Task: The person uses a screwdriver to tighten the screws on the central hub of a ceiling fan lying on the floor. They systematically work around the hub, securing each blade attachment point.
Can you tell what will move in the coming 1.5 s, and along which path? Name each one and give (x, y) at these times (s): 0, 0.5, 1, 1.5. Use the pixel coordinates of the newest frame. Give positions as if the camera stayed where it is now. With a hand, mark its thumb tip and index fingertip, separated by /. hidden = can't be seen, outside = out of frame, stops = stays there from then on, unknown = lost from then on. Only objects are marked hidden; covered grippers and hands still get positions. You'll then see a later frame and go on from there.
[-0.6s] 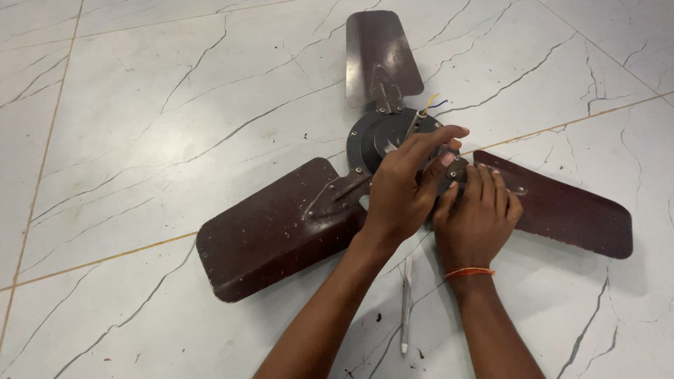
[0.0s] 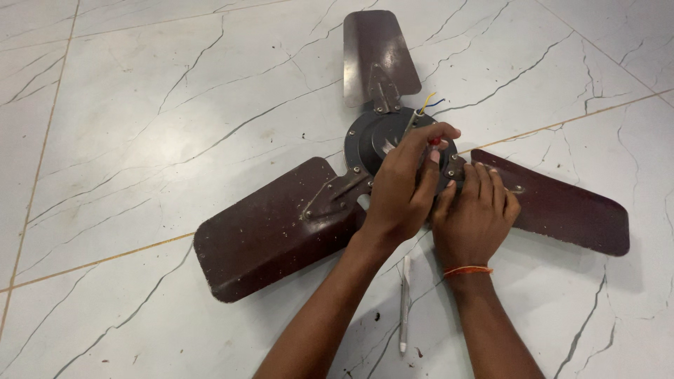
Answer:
small screwdriver with red cap: (436, 145) (439, 145) (426, 154) (429, 155)
left hand: (435, 149)/(453, 133) (433, 147)/(452, 111) (440, 152)/(453, 130) (443, 156)/(450, 129)

